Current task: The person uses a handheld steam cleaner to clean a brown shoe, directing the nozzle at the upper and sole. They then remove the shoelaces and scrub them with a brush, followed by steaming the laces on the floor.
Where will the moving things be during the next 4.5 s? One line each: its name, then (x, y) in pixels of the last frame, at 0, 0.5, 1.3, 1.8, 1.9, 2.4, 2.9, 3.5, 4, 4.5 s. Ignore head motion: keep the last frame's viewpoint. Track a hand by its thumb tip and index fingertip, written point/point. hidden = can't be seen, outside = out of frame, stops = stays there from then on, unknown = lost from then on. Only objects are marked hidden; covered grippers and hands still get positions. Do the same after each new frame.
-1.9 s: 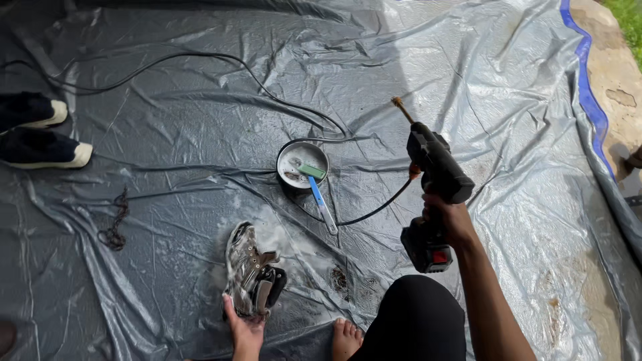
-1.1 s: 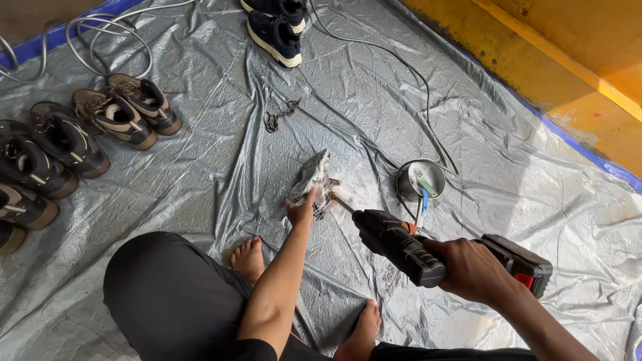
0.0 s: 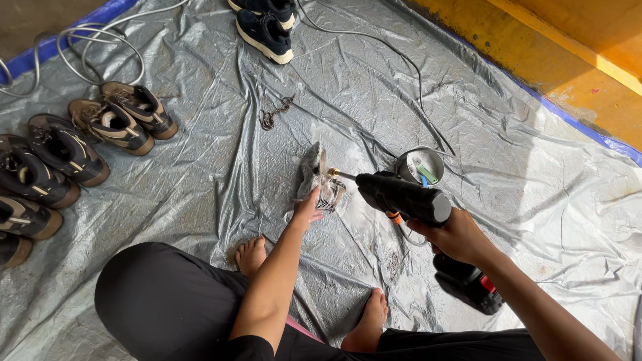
black cordless spray cleaner gun: (411, 201) (404, 188) (379, 157) (398, 195) (395, 206) (407, 190) (403, 186) (424, 222) (417, 218) (394, 176)
left hand: (322, 188)/(315, 207) (339, 199)/(334, 217) (340, 211)/(314, 225) (331, 199)/(315, 221) (330, 199)/(315, 222) (325, 204)/(304, 221) (327, 202)/(308, 216) (324, 197)/(300, 215) (328, 199)/(303, 218) (324, 199)/(316, 219)
right hand: (410, 232)/(428, 248) (398, 217)/(414, 235) (369, 182)/(383, 198) (391, 225)/(407, 243) (390, 236)/(405, 259) (398, 216)/(407, 239) (388, 209)/(397, 229) (418, 251)/(431, 271) (410, 248)/(423, 264) (384, 202)/(397, 219)

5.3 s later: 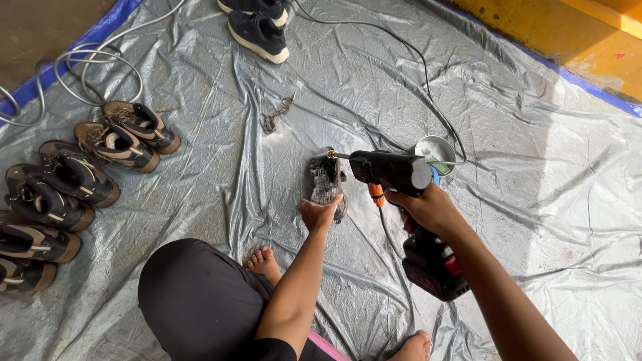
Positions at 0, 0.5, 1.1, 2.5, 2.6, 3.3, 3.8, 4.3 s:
black cordless spray cleaner gun: (395, 172) (420, 205) (411, 188) (398, 179) (397, 175) (435, 195) (416, 175) (434, 190)
brown unlaced hiking shoe: (326, 183) (336, 181) (344, 184) (356, 194) (355, 193) (368, 197) (357, 193) (355, 183)
left hand: (341, 202)/(307, 208) (354, 202)/(320, 195) (368, 216)/(336, 198) (383, 230)/(356, 202) (383, 225)/(357, 203) (374, 206)/(352, 207) (347, 186)/(342, 193) (361, 197)/(345, 192)
right hand: (387, 203)/(402, 216) (413, 238)/(433, 256) (400, 218)/(416, 234) (392, 210)/(414, 230) (391, 206)/(412, 225) (429, 225)/(453, 247) (407, 206)/(431, 227) (427, 223)/(449, 241)

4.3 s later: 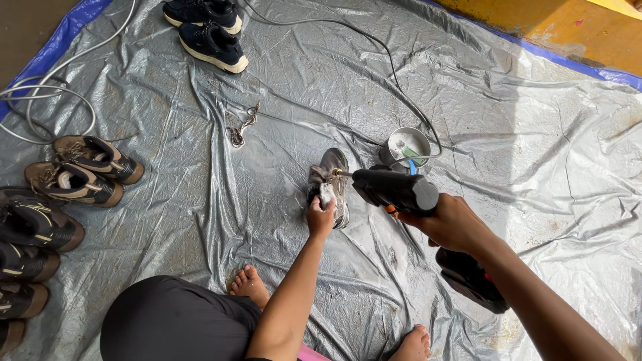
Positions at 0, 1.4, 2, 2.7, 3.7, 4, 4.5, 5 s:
black cordless spray cleaner gun: (399, 192) (444, 224) (441, 218) (435, 218) (408, 205) (401, 203) (407, 213) (406, 231)
brown unlaced hiking shoe: (330, 187) (343, 190) (343, 190) (332, 179) (326, 179) stops
left hand: (337, 201)/(322, 197) (342, 174)/(335, 177) (336, 164)/(337, 167) (326, 160)/(321, 156) (341, 199)/(339, 210) (342, 198)/(339, 210) (332, 193)/(335, 208) (331, 200)/(341, 210)
right hand: (396, 227)/(422, 243) (454, 264)/(459, 261) (444, 255)/(461, 270) (440, 256)/(455, 269) (412, 240)/(435, 262) (405, 238)/(427, 258) (412, 250)/(437, 275) (414, 267)/(437, 272)

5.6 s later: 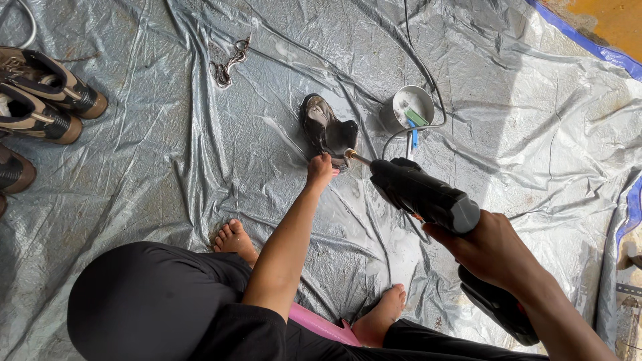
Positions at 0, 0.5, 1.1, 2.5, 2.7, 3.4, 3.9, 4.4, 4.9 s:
black cordless spray cleaner gun: (427, 197) (437, 207) (425, 217) (412, 226) (418, 227) (420, 225) (441, 202) (441, 219) (413, 213)
brown unlaced hiking shoe: (327, 131) (326, 128) (328, 124) (318, 145) (318, 147) (320, 136) (325, 136) (320, 142) (323, 148)
left hand: (328, 157)/(338, 168) (338, 147)/(338, 166) (354, 154)/(353, 151) (300, 153)/(312, 155) (302, 146)/(313, 148) (309, 172)/(309, 159) (319, 173)/(320, 156) (323, 178)/(289, 153) (360, 200)/(329, 172)
right hand: (433, 236)/(446, 236) (444, 247)/(454, 248) (430, 253)/(447, 260) (416, 264)/(438, 270) (420, 268)/(445, 281) (421, 261)/(442, 275) (435, 239)/(453, 254) (443, 261)/(447, 261) (424, 259)/(444, 256)

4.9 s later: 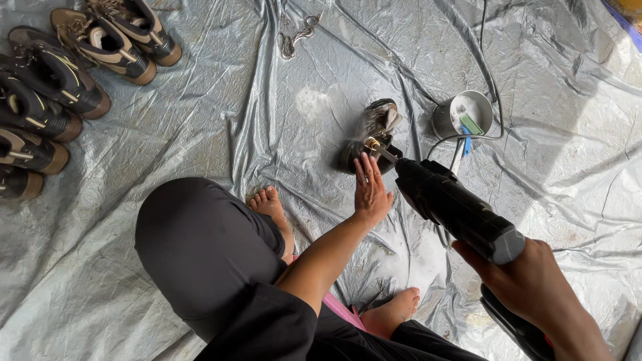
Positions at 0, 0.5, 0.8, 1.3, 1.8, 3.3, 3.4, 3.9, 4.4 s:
black cordless spray cleaner gun: (461, 211) (457, 209) (474, 197) (468, 216) (475, 224) (461, 110) (467, 113) (477, 133) (481, 130)
brown unlaced hiking shoe: (371, 135) (376, 141) (372, 138) (363, 131) (357, 114) (356, 121) (357, 119) (357, 121) (361, 127)
left hand: (397, 194)/(373, 160) (404, 208)/(381, 171) (397, 196)/(368, 161) (363, 168)/(335, 136) (364, 143)/(351, 138) (337, 134)/(359, 152) (337, 129)/(361, 147) (338, 138)/(363, 151) (346, 133)/(367, 156)
right hand: (463, 258)/(485, 259) (458, 253)/(488, 266) (471, 241)/(491, 254) (467, 259)/(481, 269) (474, 269)/(490, 274) (444, 142)/(455, 168) (447, 150)/(463, 174) (458, 167)/(471, 192) (461, 165)/(478, 188)

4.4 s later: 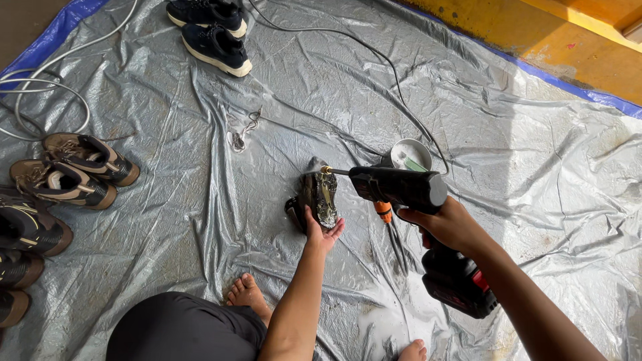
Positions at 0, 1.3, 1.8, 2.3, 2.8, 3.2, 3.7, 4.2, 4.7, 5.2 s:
black cordless spray cleaner gun: (403, 188) (432, 195) (390, 181) (382, 211) (390, 213) (386, 212) (392, 219) (387, 220) (394, 221) (391, 207)
brown unlaced hiking shoe: (318, 196) (321, 196) (279, 146) (269, 172) (271, 170) (269, 171) (268, 173) (268, 171) (270, 169) (275, 166)
left hand: (305, 205)/(331, 219) (330, 168)/(312, 167) (276, 154)/(250, 129) (258, 187)/(247, 155) (259, 180)/(250, 154) (262, 173)/(249, 155) (238, 160)/(250, 158) (249, 155)/(246, 157) (253, 151)/(254, 152) (262, 140)/(257, 142)
right hand: (397, 221)/(418, 237) (431, 221)/(449, 241) (397, 219)/(412, 219) (398, 246)/(409, 242) (403, 245)/(417, 244) (401, 245)/(415, 244) (414, 255)/(421, 249) (408, 257)/(412, 247) (417, 262)/(420, 251) (407, 243)/(413, 240)

